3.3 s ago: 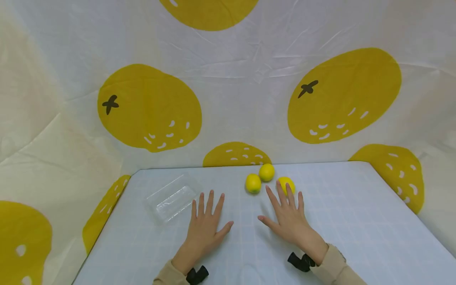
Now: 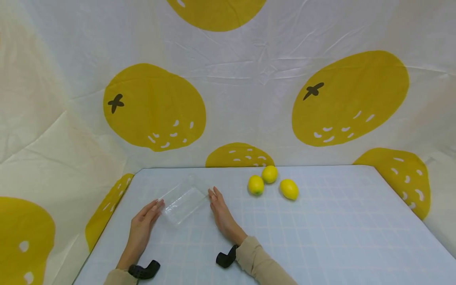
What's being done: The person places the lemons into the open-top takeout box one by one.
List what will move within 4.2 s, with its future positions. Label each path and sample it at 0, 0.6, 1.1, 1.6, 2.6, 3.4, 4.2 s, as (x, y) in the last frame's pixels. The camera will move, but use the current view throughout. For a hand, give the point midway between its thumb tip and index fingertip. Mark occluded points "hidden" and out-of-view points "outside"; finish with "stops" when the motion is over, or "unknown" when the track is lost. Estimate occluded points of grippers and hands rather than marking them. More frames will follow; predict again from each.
clear plastic takeout box: (183, 201) (192, 205) (205, 208) (218, 213) (228, 215) stops
left hand: (153, 205) (165, 210) (179, 214) (196, 221) (212, 227) stops
right hand: (212, 194) (223, 197) (234, 198) (242, 201) stops

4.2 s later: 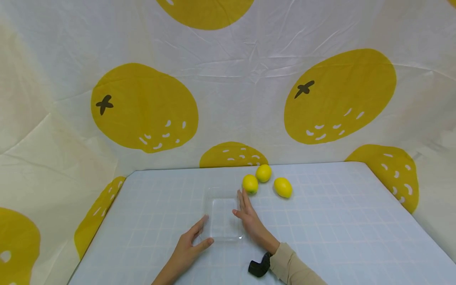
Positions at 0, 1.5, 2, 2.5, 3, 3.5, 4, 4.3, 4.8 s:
left hand: (208, 229) (206, 225) (202, 218) (212, 216) stops
right hand: (238, 200) (241, 200) (252, 199) (261, 182) (249, 186) (246, 190) (247, 189) (247, 191) (247, 194)

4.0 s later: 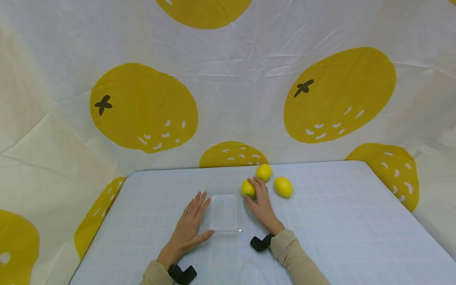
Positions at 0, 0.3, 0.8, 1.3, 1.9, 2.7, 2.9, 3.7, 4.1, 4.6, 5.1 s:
yellow lemon: (249, 188) (249, 190) (250, 191) (250, 193) (251, 193) (254, 185) (251, 181) (223, 183) (220, 191) (218, 196) (218, 198)
right hand: (247, 189) (247, 190) (247, 194) (246, 195) (247, 195) (252, 183) (250, 179) (218, 181) (215, 190) (216, 194) (214, 197)

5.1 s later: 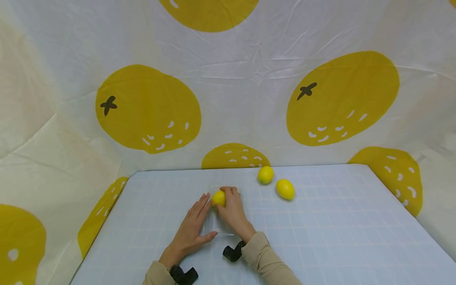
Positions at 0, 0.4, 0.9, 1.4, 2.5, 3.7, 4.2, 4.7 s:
right hand: (217, 198) (217, 198) (219, 198) (221, 199) (230, 183) (286, 184) (286, 189) (287, 190)

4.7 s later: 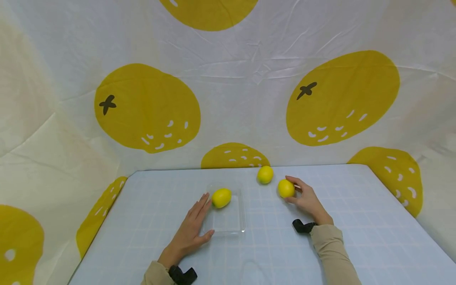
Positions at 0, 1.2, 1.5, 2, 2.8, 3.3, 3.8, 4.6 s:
yellow lemon: (286, 188) (288, 189) (286, 188) (281, 182) (254, 184) (239, 196) (231, 206) (230, 211)
right hand: (286, 190) (288, 189) (286, 188) (281, 182) (254, 184) (238, 197) (227, 209) (226, 214)

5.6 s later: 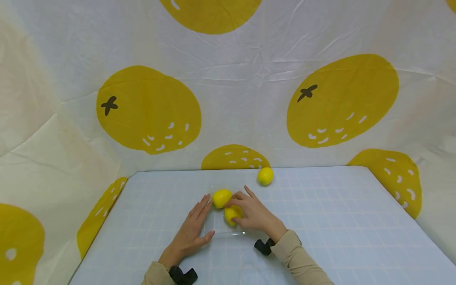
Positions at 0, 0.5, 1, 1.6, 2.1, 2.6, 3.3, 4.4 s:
right hand: (228, 216) (227, 217) (227, 218) (227, 217) (226, 219) (228, 220) (227, 219) (236, 192)

